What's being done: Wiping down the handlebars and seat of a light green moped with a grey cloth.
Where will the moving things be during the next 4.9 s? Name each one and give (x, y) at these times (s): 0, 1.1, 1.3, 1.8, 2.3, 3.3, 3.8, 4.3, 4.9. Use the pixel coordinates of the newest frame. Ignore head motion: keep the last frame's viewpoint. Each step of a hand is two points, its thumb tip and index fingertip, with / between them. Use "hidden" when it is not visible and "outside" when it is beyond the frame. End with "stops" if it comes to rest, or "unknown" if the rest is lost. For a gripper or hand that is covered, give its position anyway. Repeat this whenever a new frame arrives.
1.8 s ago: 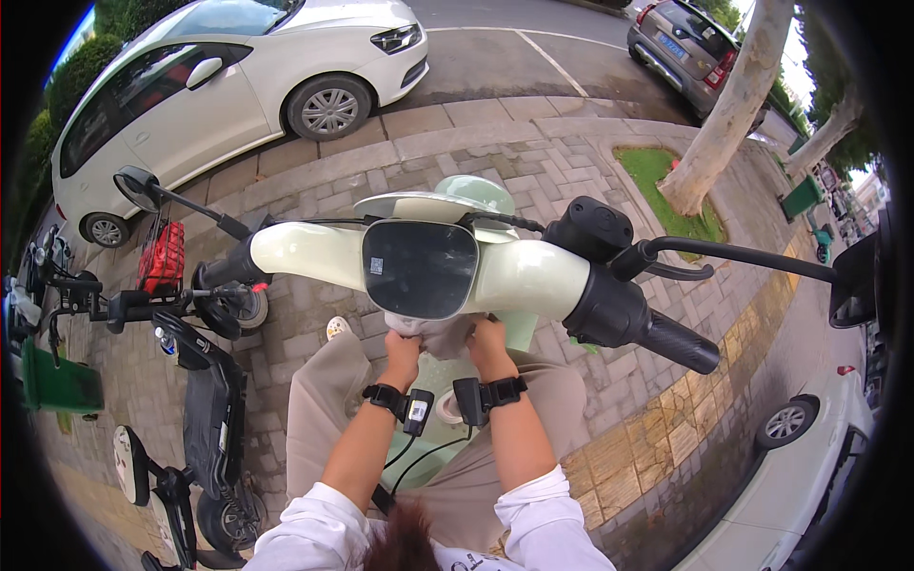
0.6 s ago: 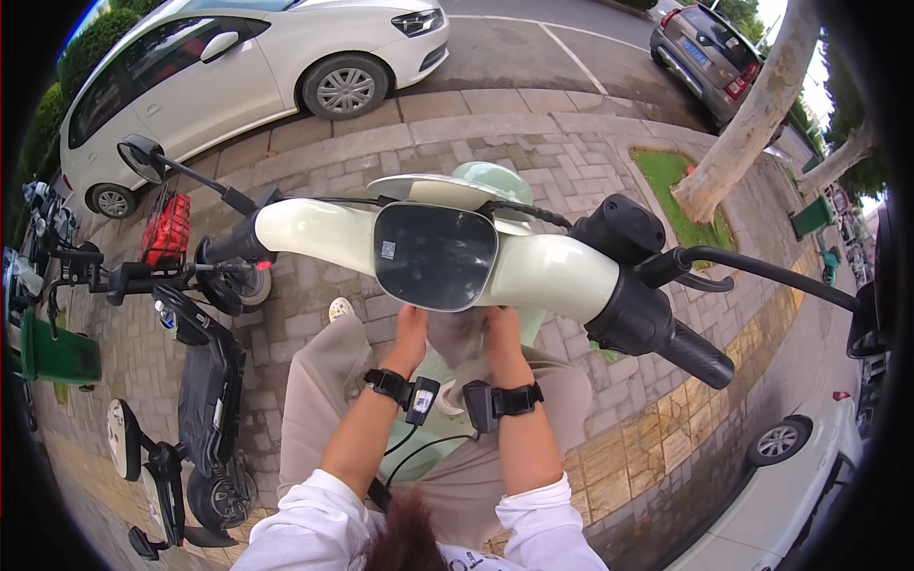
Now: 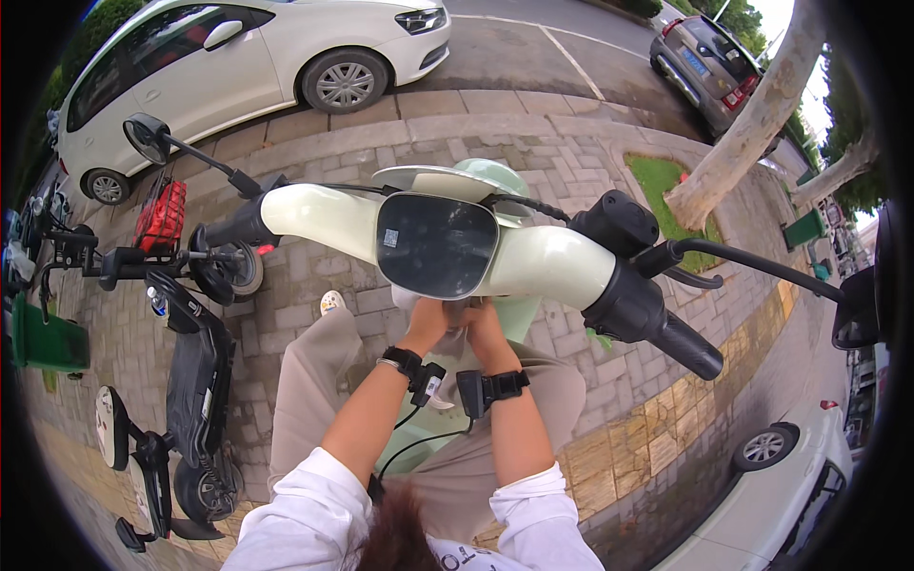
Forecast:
grey cloth: (451, 317) (457, 317) (469, 318) (363, 351) (335, 239) (406, 250) (421, 226) (389, 233) (404, 221)
left hand: (450, 301)/(452, 286) (449, 312)/(452, 289) (460, 330)/(465, 300) (325, 327)/(326, 308) (355, 243)/(338, 198) (414, 284)/(412, 253) (416, 263)/(435, 233) (377, 270)/(387, 237) (418, 239)/(414, 190)
right hand: (461, 316)/(462, 289) (496, 297)/(497, 298) (505, 301)/(504, 294) (425, 332)/(414, 322) (404, 330)/(413, 275) (403, 259)/(451, 206) (425, 262)/(476, 228) unknown

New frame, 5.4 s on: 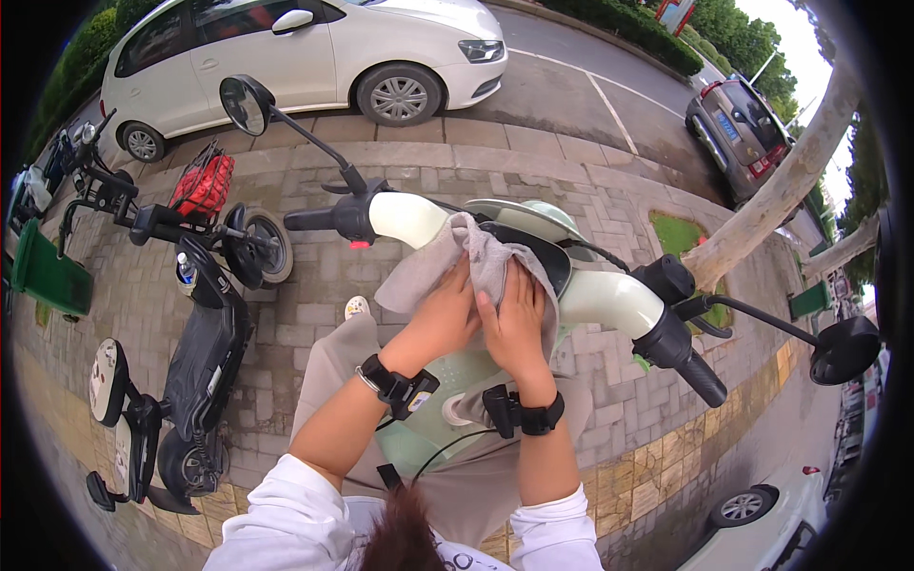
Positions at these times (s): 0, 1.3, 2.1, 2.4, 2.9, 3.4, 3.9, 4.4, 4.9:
grey cloth: (474, 271) (426, 228) (645, 294) (630, 272) (493, 279) (482, 230) (532, 293) (499, 239) (493, 286)
left hand: (476, 309)/(477, 264) (429, 216)/(424, 199) (638, 317)/(648, 291) (608, 299)/(617, 270) (472, 307)/(484, 295) (480, 281)/(481, 245) (532, 336)/(539, 299) (511, 279)/(511, 239) (496, 331)/(510, 298)
right hand: (478, 295)/(511, 258) (450, 211)/(464, 186) (672, 317)/(699, 287) (618, 293)/(640, 252) (495, 313)/(506, 275) (497, 264)/(505, 219) (557, 345)/(568, 317) (516, 264)/(527, 221) (503, 332)/(519, 299)

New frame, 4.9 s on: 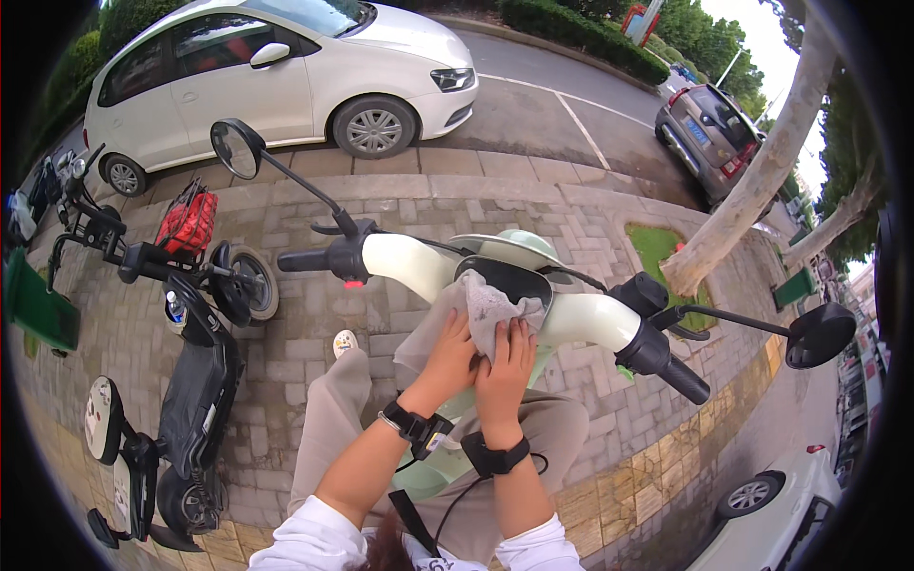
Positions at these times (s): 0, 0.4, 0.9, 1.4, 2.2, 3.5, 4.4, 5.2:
grey cloth: (478, 314) (483, 287) (481, 295) (488, 280) (468, 266) (449, 378) (459, 383) hidden
left hand: (484, 356)/(495, 325) (494, 334)/(501, 292) (483, 351)/(497, 305) (489, 333)/(497, 292) (475, 318)/(480, 281) (448, 355)/(448, 347) (456, 384)/(455, 358) unknown
right hand: (491, 357)/(503, 325) (504, 329)/(519, 290) (496, 338)/(519, 302) (508, 317)/(524, 281) (478, 304)/(489, 271) (465, 348)/(458, 348) (471, 377)/(464, 363) (500, 361)/(499, 356)

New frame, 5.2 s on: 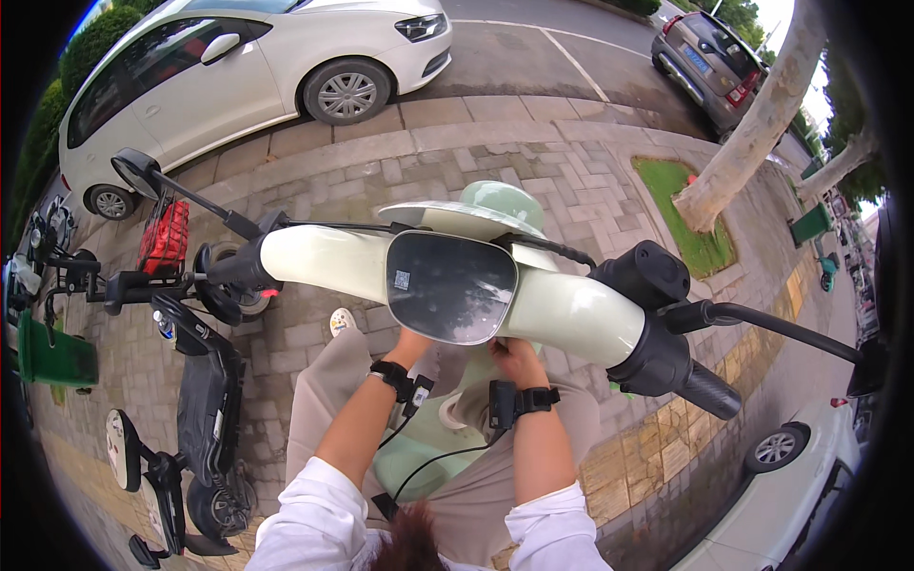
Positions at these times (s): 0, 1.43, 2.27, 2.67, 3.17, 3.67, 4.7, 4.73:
grey cloth: hidden (435, 361) (456, 361) (397, 345) (455, 358) (485, 375) (479, 354) (489, 354)
right hand: (495, 331)/(494, 326) (510, 317)/(513, 315) (526, 313)/(522, 305) (478, 313)/(478, 304) (506, 300)/(519, 282) (522, 314)/(530, 297) (542, 338)/(551, 321) (539, 333)/(549, 316)

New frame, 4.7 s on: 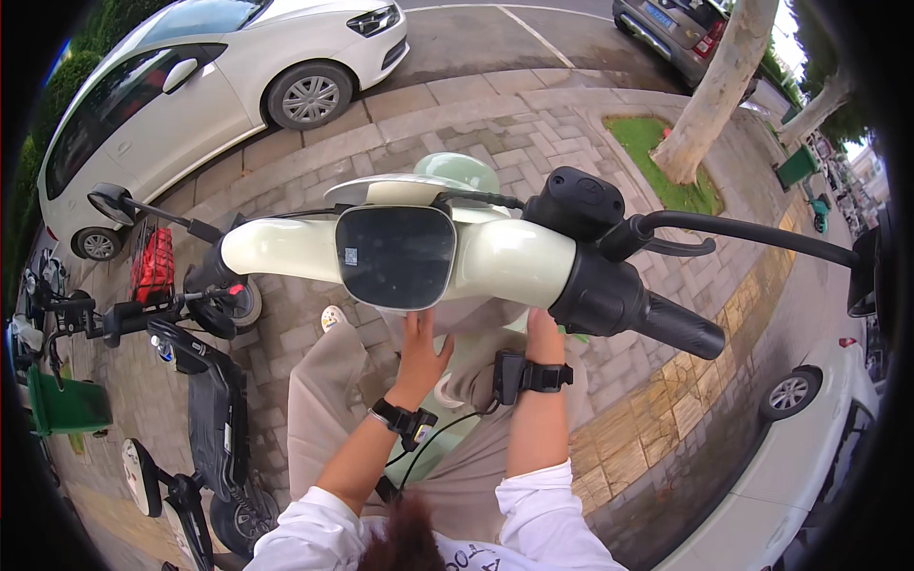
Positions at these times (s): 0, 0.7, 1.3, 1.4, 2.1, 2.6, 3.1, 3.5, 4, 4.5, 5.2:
grey cloth: (468, 325) (393, 332) (434, 320) (443, 324) (438, 323) (434, 322) (433, 319) (407, 334) (412, 325) (456, 323) (466, 332)
left hand: (443, 331)/(427, 302) (373, 280)/(375, 267) (405, 291)/(402, 276) (412, 303)/(410, 287) (403, 291)/(402, 276) (425, 299)/(431, 288) (408, 304)/(413, 296) (389, 328)/(399, 323) (387, 322)/(395, 320) (394, 302)/(404, 299) (446, 320)/(422, 291)
right hand: (519, 299)/(525, 280) (483, 282)/(489, 263) (477, 274)/(487, 256) (473, 278)/(481, 260) (464, 278)/(476, 254) (442, 305)/(449, 284) (430, 317)/(439, 303) (419, 323)/(424, 305) (440, 308)/(435, 301) (516, 292)/(525, 285) (483, 282)/(488, 259)

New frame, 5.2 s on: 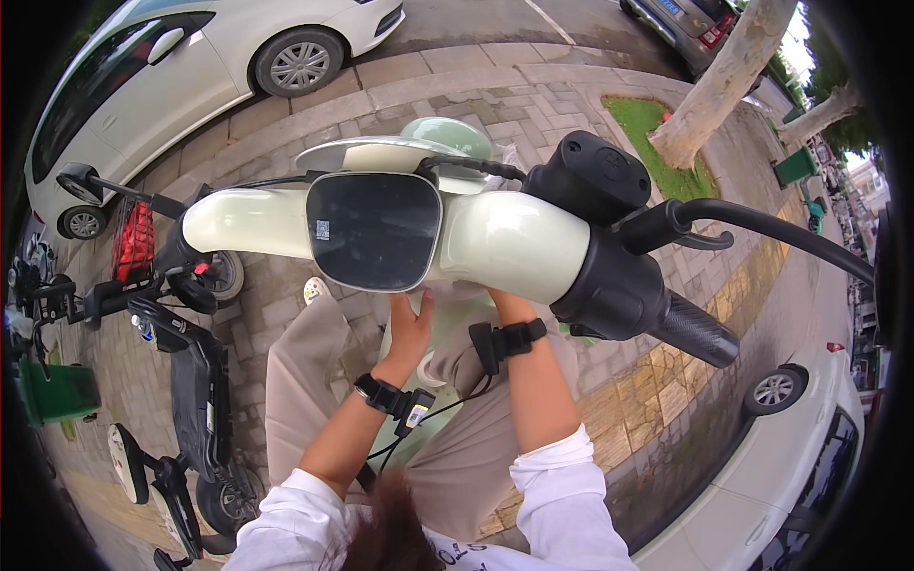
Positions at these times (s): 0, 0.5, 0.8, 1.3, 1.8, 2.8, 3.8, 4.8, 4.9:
grey cloth: (454, 311) (422, 294) (435, 288) (439, 295) (434, 296) (430, 297) (428, 305) (432, 316) (436, 322)
left hand: (433, 298)/(409, 265) (427, 307)/(405, 266) (419, 304)/(401, 267) (413, 292)/(406, 270) (418, 287)/(420, 263) (410, 273)/(412, 257) (407, 272)/(412, 261) (412, 283)/(418, 275) (421, 290)/(419, 273)
right hand: (474, 258)/(481, 234) (450, 265)/(454, 244) (461, 260)/(462, 246) (467, 259)/(465, 246) (445, 267)/(441, 253) (439, 274)/(444, 264) (444, 275)/(444, 271) (445, 278)/(442, 263) (438, 271)/(434, 255)

